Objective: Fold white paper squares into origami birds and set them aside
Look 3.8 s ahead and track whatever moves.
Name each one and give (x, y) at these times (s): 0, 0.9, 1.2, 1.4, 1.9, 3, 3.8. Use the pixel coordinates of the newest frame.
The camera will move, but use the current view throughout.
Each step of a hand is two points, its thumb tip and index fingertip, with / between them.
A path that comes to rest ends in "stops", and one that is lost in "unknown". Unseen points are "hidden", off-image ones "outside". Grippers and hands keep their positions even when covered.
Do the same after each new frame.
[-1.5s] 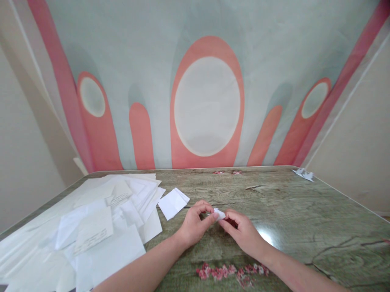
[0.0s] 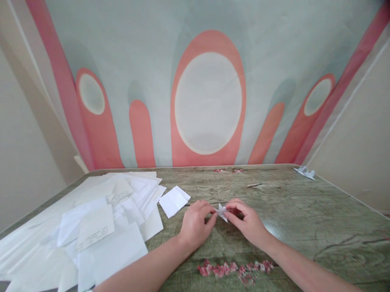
right hand: (226, 213)/(225, 212) (223, 219)/(224, 221) (223, 220)/(223, 221) (223, 220)/(221, 216) (226, 218)/(221, 213) (224, 218)/(222, 218) (222, 214)/(220, 218)

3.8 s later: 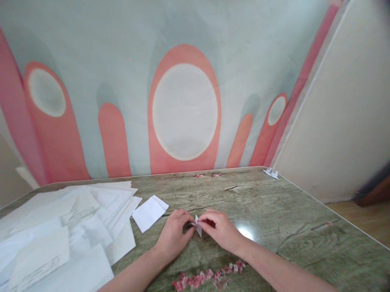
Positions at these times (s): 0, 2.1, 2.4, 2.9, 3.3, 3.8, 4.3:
white origami bird: (197, 225) (278, 183) stops
left hand: (193, 227)/(196, 227) (193, 227)/(196, 226) (194, 230)/(196, 228) (177, 223)/(178, 214) (160, 225)/(150, 216) (158, 222)/(153, 211) (158, 221)/(153, 215)
right hand: (200, 223)/(198, 227) (291, 163)/(291, 162) (247, 181)/(244, 180) (195, 252)/(187, 259) stops

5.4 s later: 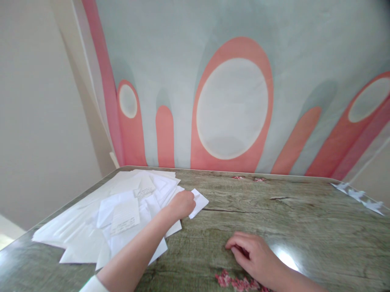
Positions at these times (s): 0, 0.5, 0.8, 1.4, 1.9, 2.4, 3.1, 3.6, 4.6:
small white paper square: (197, 203) (217, 198) (242, 232) (235, 233) (235, 229) (236, 226) (235, 229) stops
left hand: (192, 200)/(190, 205) (210, 200)/(215, 198) (234, 233)/(238, 233) (228, 254)/(230, 252) (225, 234)/(228, 233) (224, 238)/(233, 228) (227, 242)/(234, 233) (223, 241)/(231, 236) (228, 244)/(234, 236)
right hand: (236, 248)/(229, 253) (243, 228)/(240, 213) (248, 235)/(243, 235) (245, 249)/(243, 253) (243, 230)/(246, 239) (242, 223)/(245, 232) (240, 227)/(245, 233) (239, 225)/(240, 231) (237, 225)/(239, 230)

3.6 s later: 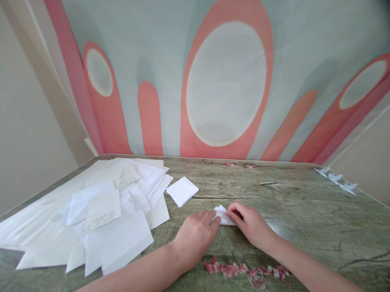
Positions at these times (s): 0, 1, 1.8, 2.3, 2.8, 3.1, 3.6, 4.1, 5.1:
right hand: (229, 213)/(230, 218) (227, 212)/(229, 217) (233, 219)/(232, 223) (231, 217)/(232, 223) (231, 216)/(231, 222) (231, 216)/(232, 222) (230, 215)/(232, 221) (227, 222)/(217, 214) (229, 219)/(222, 215)

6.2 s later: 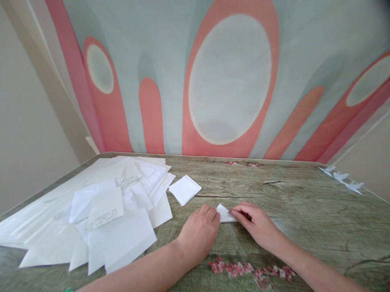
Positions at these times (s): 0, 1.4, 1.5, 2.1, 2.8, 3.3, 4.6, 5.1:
left hand: (214, 226)/(219, 222) (219, 225)/(220, 216) (220, 226)/(221, 215) (222, 228)/(220, 215) (222, 228)/(220, 217) (217, 224)/(220, 217) (213, 224)/(220, 217) (213, 222)/(219, 216)
right hand: (234, 212)/(232, 218) (228, 228)/(220, 214) (228, 228)/(220, 214) (232, 227)/(223, 222) (234, 224)/(224, 218) (234, 219)/(224, 214) stops

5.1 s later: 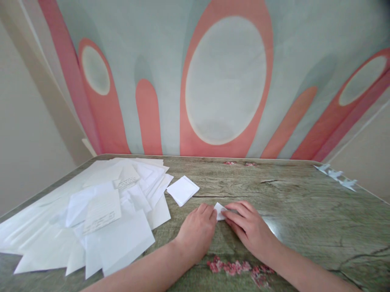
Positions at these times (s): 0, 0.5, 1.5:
left hand: (211, 222)/(217, 216) (208, 219)/(216, 214) (218, 225)/(218, 215)

